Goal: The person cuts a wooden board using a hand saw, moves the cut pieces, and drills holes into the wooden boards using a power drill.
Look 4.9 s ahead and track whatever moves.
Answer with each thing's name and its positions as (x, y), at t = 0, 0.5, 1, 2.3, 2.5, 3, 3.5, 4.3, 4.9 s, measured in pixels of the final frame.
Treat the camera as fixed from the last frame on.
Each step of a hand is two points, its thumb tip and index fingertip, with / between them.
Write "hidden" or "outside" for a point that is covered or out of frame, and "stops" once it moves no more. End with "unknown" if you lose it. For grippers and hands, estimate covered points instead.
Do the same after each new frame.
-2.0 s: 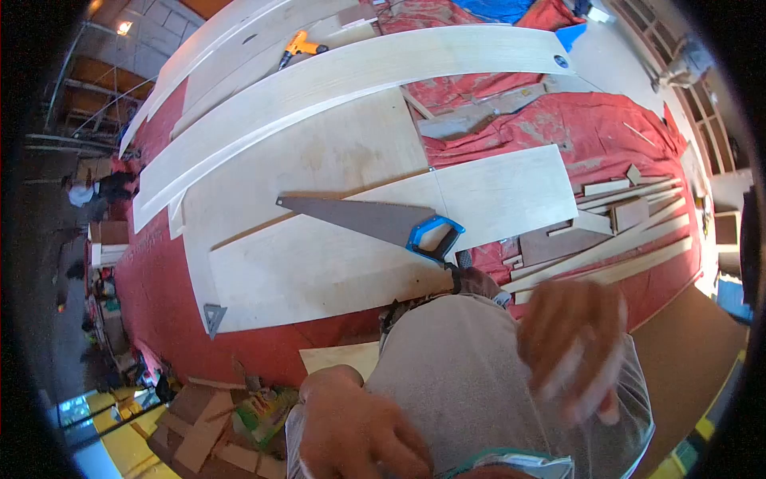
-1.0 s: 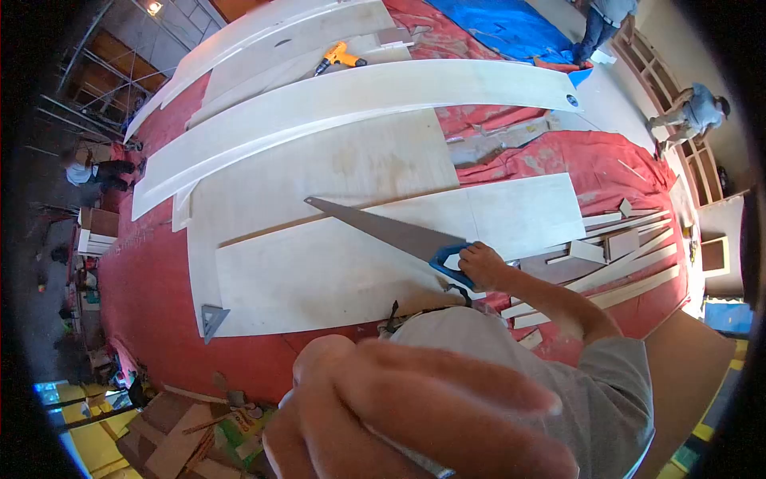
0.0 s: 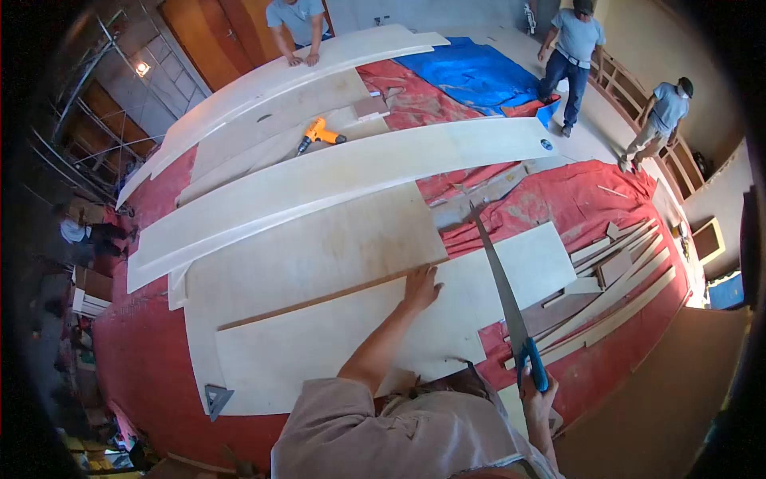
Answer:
hand saw with blue handle: (509, 302) (517, 289) (499, 279) (474, 259) (481, 268) (461, 246) stops
left hand: (441, 283)/(435, 267) (442, 268)/(439, 261) (450, 258)/(446, 260) (451, 258)/(444, 260) (450, 258)/(444, 260) (452, 259)/(445, 259) (403, 216)/(396, 188) (397, 407)/(420, 425) (433, 252)/(423, 243)
right hand: (527, 371)/(526, 380) (525, 337)/(523, 343) (506, 327)/(510, 336) (484, 302)/(486, 310) (493, 321)/(496, 330) (471, 281)/(474, 292) stops

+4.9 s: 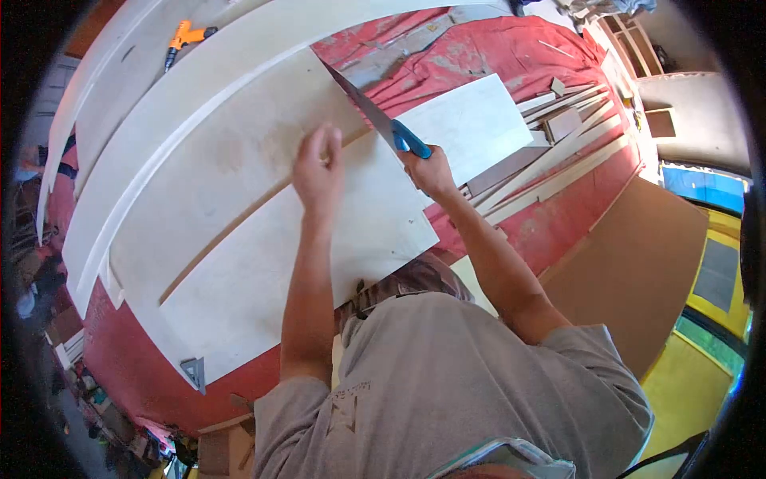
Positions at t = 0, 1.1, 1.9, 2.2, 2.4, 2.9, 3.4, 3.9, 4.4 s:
hand saw with blue handle: (377, 119) (387, 129) (424, 172) (384, 129) (384, 128) (369, 112) (415, 167) (440, 198) (415, 168)
left hand: (340, 136)/(324, 126) (368, 161)/(342, 142) unknown
right hand: (401, 155)/(410, 171) (410, 167)/(416, 177) (467, 239)/(472, 248) (406, 170)/(413, 182) (407, 168)/(414, 180) (390, 148)/(396, 158) (444, 211)/(448, 218) (493, 282)/(496, 286) (450, 223)/(455, 231)

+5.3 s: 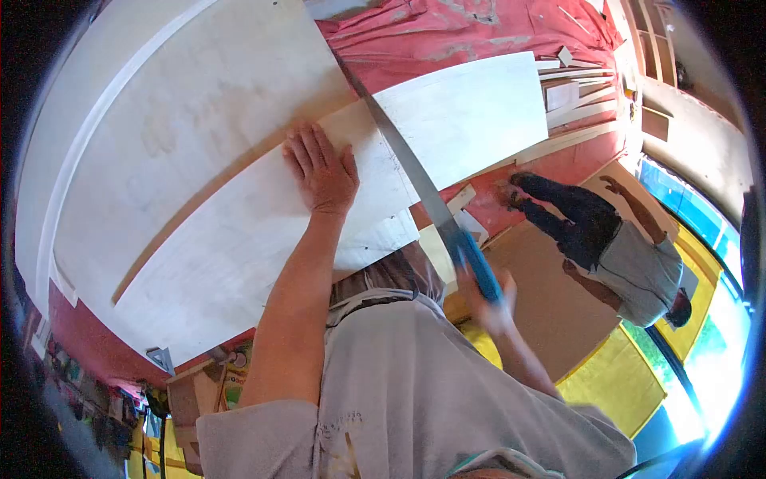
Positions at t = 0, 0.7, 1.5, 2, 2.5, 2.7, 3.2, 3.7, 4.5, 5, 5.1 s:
hand saw with blue handle: (424, 186) (405, 158) (374, 106) (399, 155) (439, 222) (383, 122) (380, 114) (433, 205) (386, 126) (437, 218) (394, 141)
right hand: (455, 270)/(456, 276) (435, 231)/(436, 236) (390, 151)/(395, 165) (422, 224)/(426, 231) (473, 319)/(472, 322) (404, 172)/(410, 186) (388, 143)/(401, 171) (461, 267)/(461, 269) (411, 186)/(415, 195) (462, 283)/(464, 282) (414, 190)/(418, 202)

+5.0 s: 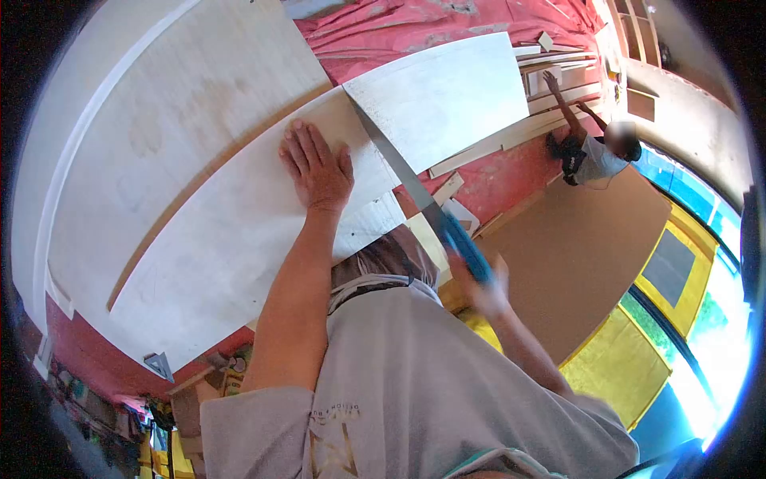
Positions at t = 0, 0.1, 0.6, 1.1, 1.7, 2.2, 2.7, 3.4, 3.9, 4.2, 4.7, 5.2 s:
hand saw with blue handle: (419, 195) (371, 122) (435, 219) (443, 238) (433, 221) (384, 145) (370, 126) (363, 114) (412, 195) (401, 172) (372, 130) (444, 241)
right hand: (449, 259)/(451, 259) (393, 168)/(399, 180) (470, 295)/(468, 300) (482, 323)/(479, 323) (465, 300)/(464, 299) (400, 189)/(406, 198) (385, 165)/(392, 175) (379, 157)/(387, 170) (439, 251)/(441, 253) (419, 223)/(426, 231) (386, 165)/(394, 179) (467, 297)/(468, 304)

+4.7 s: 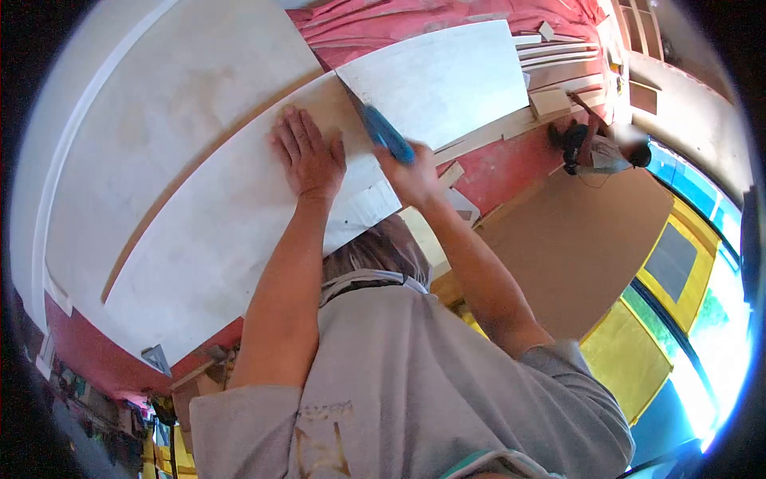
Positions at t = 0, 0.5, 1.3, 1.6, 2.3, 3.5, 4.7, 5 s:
hand saw with blue handle: (363, 113) (439, 228) (378, 134) (360, 107) (350, 79) (446, 218) (450, 226) (385, 136)
right hand: (377, 148)/(386, 163) (464, 286)/(464, 295) (392, 175)/(398, 186) (368, 141)/(376, 150) (363, 105)/(374, 118) (489, 309)/(486, 303) (489, 310)/(491, 314) (403, 187)/(406, 191)

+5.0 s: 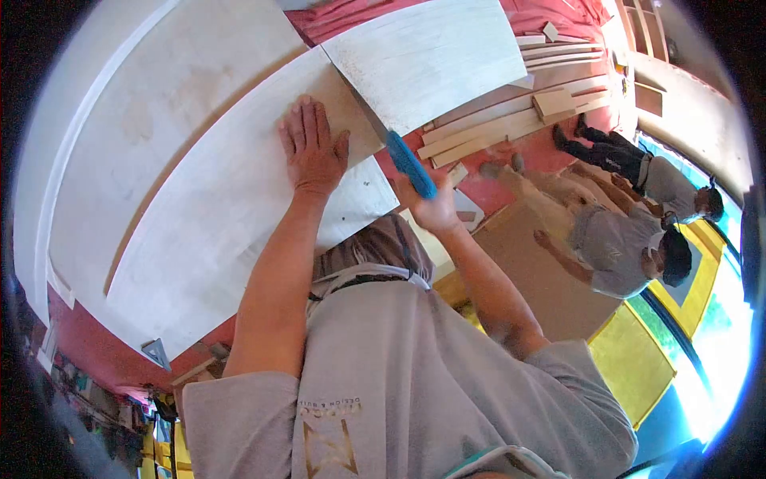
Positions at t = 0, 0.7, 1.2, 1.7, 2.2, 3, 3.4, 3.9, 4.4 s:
hand saw with blue handle: (382, 132) (387, 136) (451, 230) (363, 95) (367, 106) (404, 163) (416, 181) (423, 197) (447, 210)
short white plywood piece: (426, 59) (426, 59) (426, 59) (426, 59) (417, 58) (416, 63) (426, 66) (437, 67) (436, 34)
left hand: (345, 132)/(316, 103) (348, 134)/(321, 104) (348, 134)/(318, 105) (331, 114)/(318, 94) (401, 35)/(386, 28) (399, 38)/(376, 21) (402, 34)/(375, 31) (400, 32)/(382, 28) (383, 3)/(367, 8)
right hand: (399, 182)/(403, 187) (410, 186)/(414, 191) (492, 317)/(495, 324) (383, 146)/(388, 149) (375, 145)/(381, 149) (422, 214)/(426, 218) (434, 224)/(437, 228) (455, 273)/(462, 271) (456, 267)/(463, 268)

